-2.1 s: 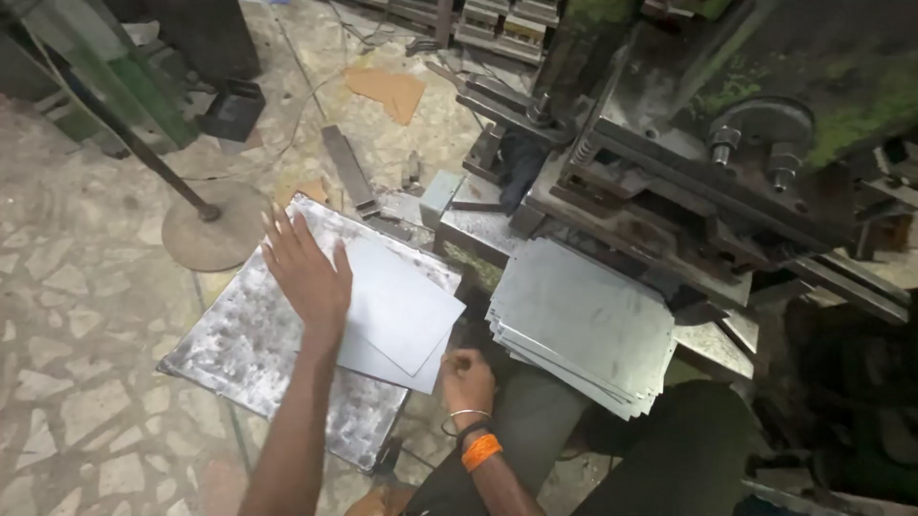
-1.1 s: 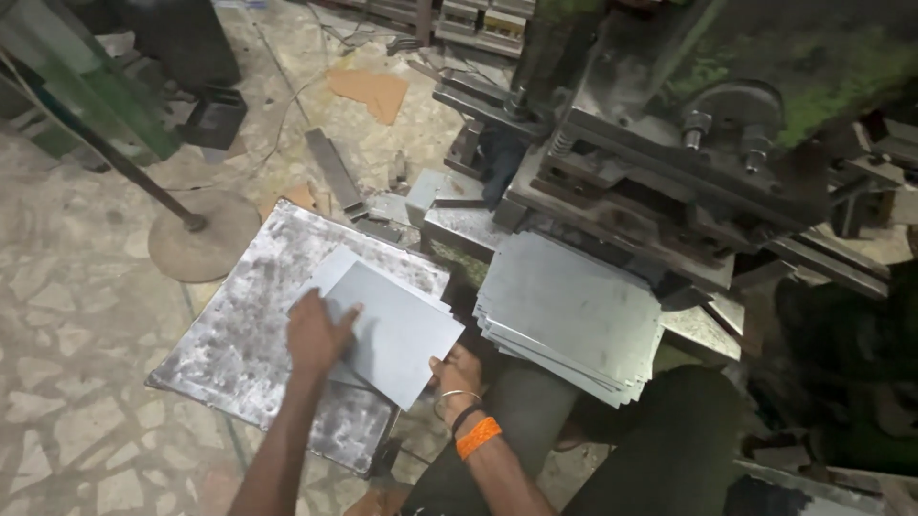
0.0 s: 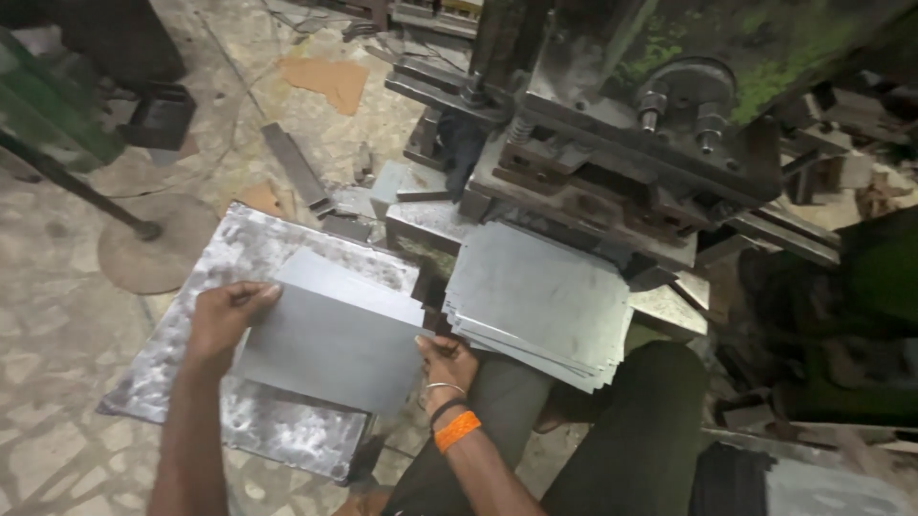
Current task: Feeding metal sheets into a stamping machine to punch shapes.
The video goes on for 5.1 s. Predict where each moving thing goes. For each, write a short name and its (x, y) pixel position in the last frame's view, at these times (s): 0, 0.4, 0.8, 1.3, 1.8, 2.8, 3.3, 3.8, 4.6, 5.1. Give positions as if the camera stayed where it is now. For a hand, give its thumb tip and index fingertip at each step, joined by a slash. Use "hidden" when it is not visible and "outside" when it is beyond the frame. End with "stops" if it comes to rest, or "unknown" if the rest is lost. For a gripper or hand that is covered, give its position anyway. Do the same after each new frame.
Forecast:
flat rectangular metal sheet: (333, 348) (337, 344) (330, 337) (345, 334) (341, 332) (353, 358) (351, 354) (434, 275) (598, 204) (599, 189)
left hand: (278, 293)/(270, 290) (273, 289)/(264, 289) (256, 288)/(251, 289) (273, 324)/(269, 300) (272, 323)/(269, 305) (418, 331)/(378, 302) (393, 309)/(367, 289) (350, 287)/(359, 265) (485, 243)/(494, 242) (461, 266)/(466, 262)
right hand: (420, 338)/(435, 341) (420, 339)/(430, 328) (404, 365)/(416, 350) (417, 356)/(432, 344) (412, 362)/(425, 352) (428, 375)/(442, 365) (396, 359)/(427, 333) (556, 311)/(533, 303) (599, 212)/(589, 215) (606, 197)/(600, 202)

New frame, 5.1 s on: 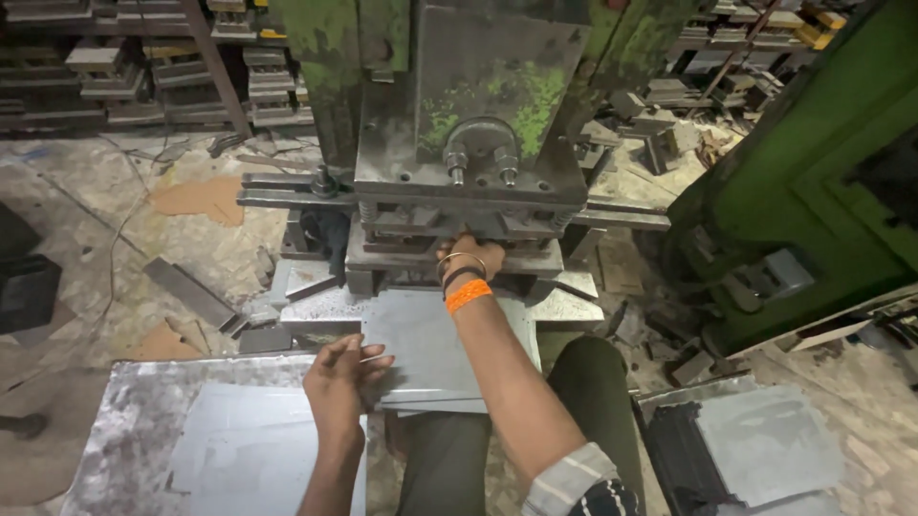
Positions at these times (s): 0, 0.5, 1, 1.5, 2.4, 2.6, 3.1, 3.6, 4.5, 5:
flat rectangular metal sheet: (459, 229) (458, 228) (455, 227) (453, 266) (448, 338) hidden hidden hidden hidden hidden
bundle of notched metal sheets: (438, 347) (438, 347) (438, 347) (438, 347) (438, 347) (442, 347) (458, 347) (519, 356) (443, 338) (453, 344)
left hand: (352, 345)/(358, 339) (344, 353)/(353, 346) (328, 360)/(333, 352) (324, 362)/(329, 356) (385, 341)/(349, 330) (399, 345)/(358, 330) (438, 355)/(368, 327) (467, 344)/(426, 316) (384, 327)/(350, 292) (373, 336)/(369, 326)
right hand: (471, 233)/(467, 239) (460, 237)/(455, 251) (456, 236)/(449, 252) (453, 237)/(447, 252) (476, 385)/(475, 407) (528, 356)/(537, 353) (523, 332)/(539, 337) (578, 374)/(588, 357) (509, 318)/(536, 281) (519, 328)/(530, 335)

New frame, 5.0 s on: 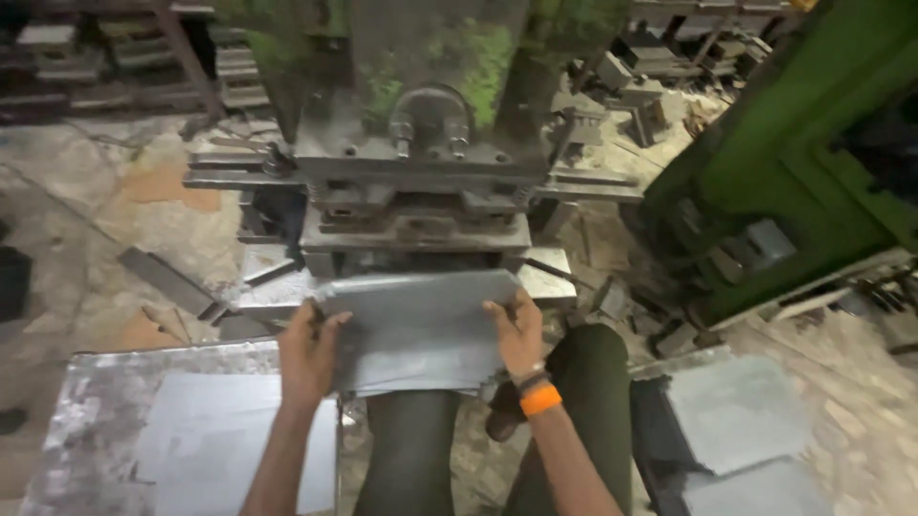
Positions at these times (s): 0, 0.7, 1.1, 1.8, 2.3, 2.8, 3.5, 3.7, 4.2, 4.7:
bundle of notched metal sheets: (416, 327) (762, 466) (721, 425) (744, 409) stops
bundle of notched metal sheets: (377, 336) (377, 336) (377, 336) (377, 336) (419, 337) (453, 345) (504, 353) (487, 336) (439, 322) (443, 331)
left hand: (336, 323)/(332, 313) (671, 497)/(672, 497) (661, 492)/(644, 470) (351, 338)/(292, 324) (380, 348)/(330, 327) (435, 356)/(376, 325) (428, 349)/(421, 352) (404, 340)/(394, 342) (360, 338)/(335, 318) (381, 349)/(340, 305)
right hand: (488, 305)/(500, 313) (852, 458)/(843, 449) (776, 412)/(809, 407) (496, 343)/(518, 316) (521, 333)/(514, 323) (541, 343)/(542, 338) (572, 380)/(577, 360) (562, 366)/(567, 349) (514, 333)/(520, 315) (510, 331)/(534, 278)

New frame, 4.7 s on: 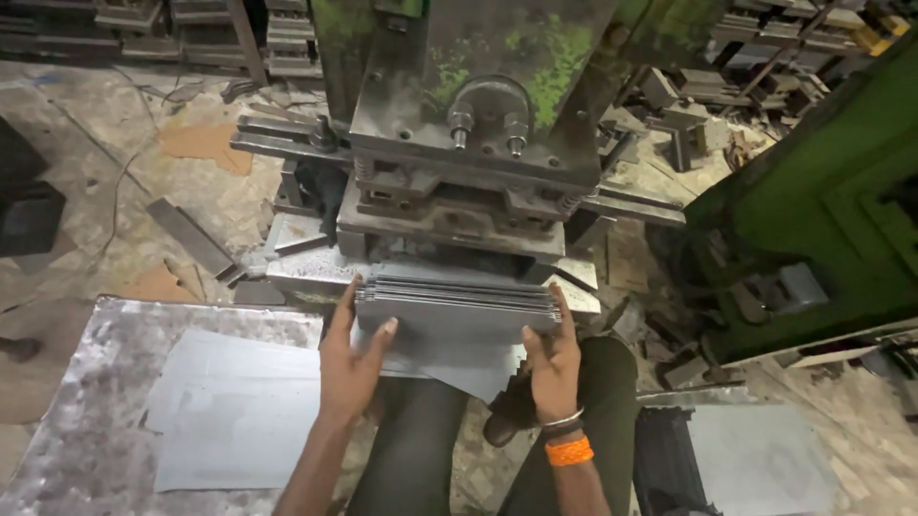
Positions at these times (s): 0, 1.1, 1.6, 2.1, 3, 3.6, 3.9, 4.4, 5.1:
bundle of notched metal sheets: (456, 322) (700, 450) (727, 450) (728, 460) (724, 451) (776, 458) stops
bundle of notched metal sheets: (466, 376) (466, 376) (466, 376) (466, 376) (466, 376) (466, 376) (443, 330) (450, 329) (477, 277)
left hand: (392, 329)/(359, 278) (616, 455)/(597, 444) (664, 471)/(626, 448) (717, 478)/(656, 452) (785, 481)/(701, 462) (503, 294)/(494, 283) (369, 326)/(333, 308) (389, 313)/(376, 313) (399, 280)/(398, 277)
right hand: (523, 335)/(557, 285) (789, 441)/(791, 435) (767, 442)/(801, 445) (796, 494)/(807, 500) (740, 432)/(753, 430) (538, 342)/(547, 325) (504, 336)/(522, 319) (507, 323)/(513, 320) (538, 288)/(548, 276)

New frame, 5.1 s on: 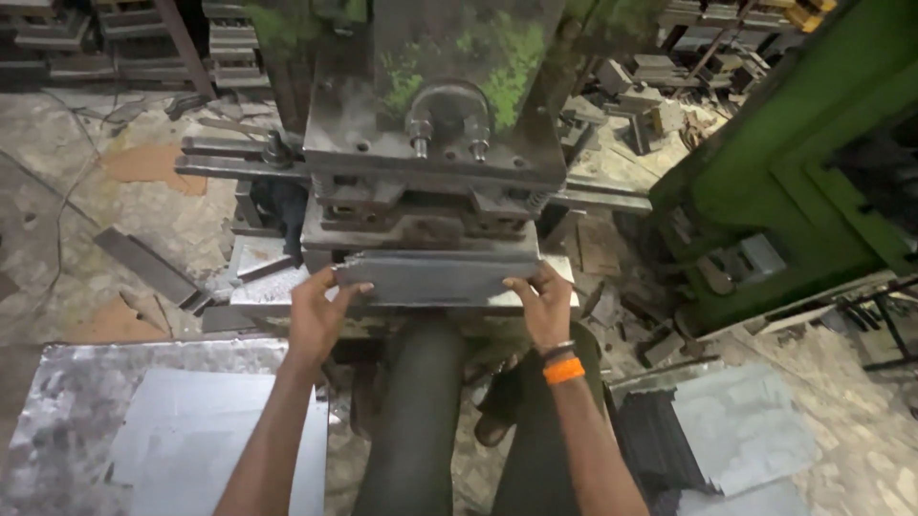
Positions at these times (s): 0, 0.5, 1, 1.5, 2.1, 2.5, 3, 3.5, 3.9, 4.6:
bundle of notched metal sheets: (436, 278) (442, 274) (445, 275) (440, 269) (447, 277) (442, 286) (656, 448) (737, 436) (729, 430) (734, 414)
left hand: (365, 289)/(364, 286) (393, 284)/(350, 255) (387, 281)/(351, 252) (384, 283)/(354, 255) (372, 284)/(363, 263) (366, 288)/(360, 294) (575, 462)/(571, 459) (667, 457)/(640, 434) (726, 491)/(713, 486) (608, 342)/(588, 325)
right hand: (510, 283)/(518, 270) (506, 276)/(531, 254) (506, 277)/(555, 255) (510, 273)/(529, 242) (517, 287)/(532, 269) (514, 294)/(517, 307) (751, 451)/(737, 459) (789, 434)/(820, 436) (774, 425)/(797, 432) (621, 339)/(627, 332)

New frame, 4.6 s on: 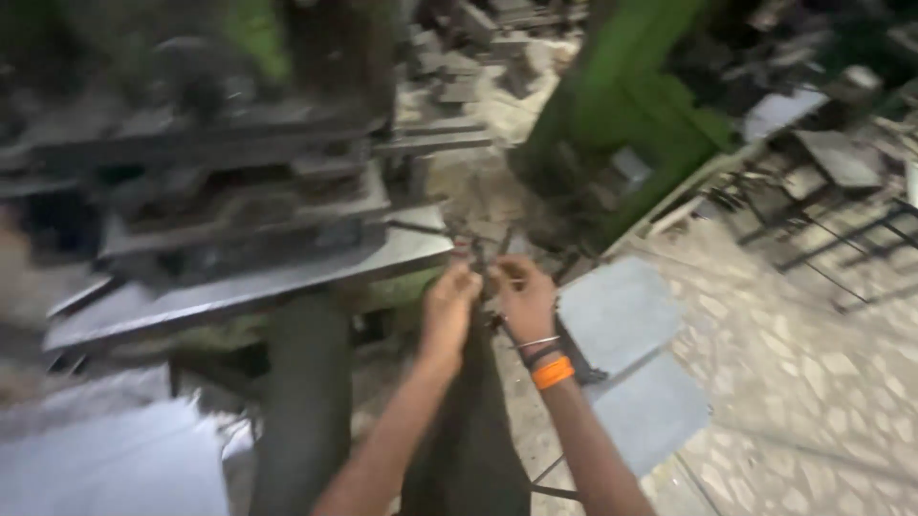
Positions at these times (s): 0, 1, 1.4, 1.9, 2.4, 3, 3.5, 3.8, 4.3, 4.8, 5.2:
flat rectangular metal sheet: (115, 473) (135, 489) (121, 496) (148, 486) (151, 476) outside (169, 386) (245, 285) (273, 190) (271, 186) (263, 185)
left hand: (480, 278)/(465, 269) (72, 495)/outside (50, 500)/outside (36, 475)/(24, 503) outside outside (55, 391)/(70, 391) (143, 285)/(170, 280) (298, 342)/(321, 344) (319, 350)/(327, 344) (313, 352)/(323, 346)
right hand: (491, 273)/(497, 265) (211, 436)/(241, 394) (196, 443)/(209, 421) (222, 429)/(242, 409) (225, 425)/(240, 412) (213, 424)/(245, 389) (217, 457)/(219, 426) (315, 331)/(330, 334) (303, 209)/(293, 193) (304, 189)/(297, 209) (295, 199)/(291, 216)

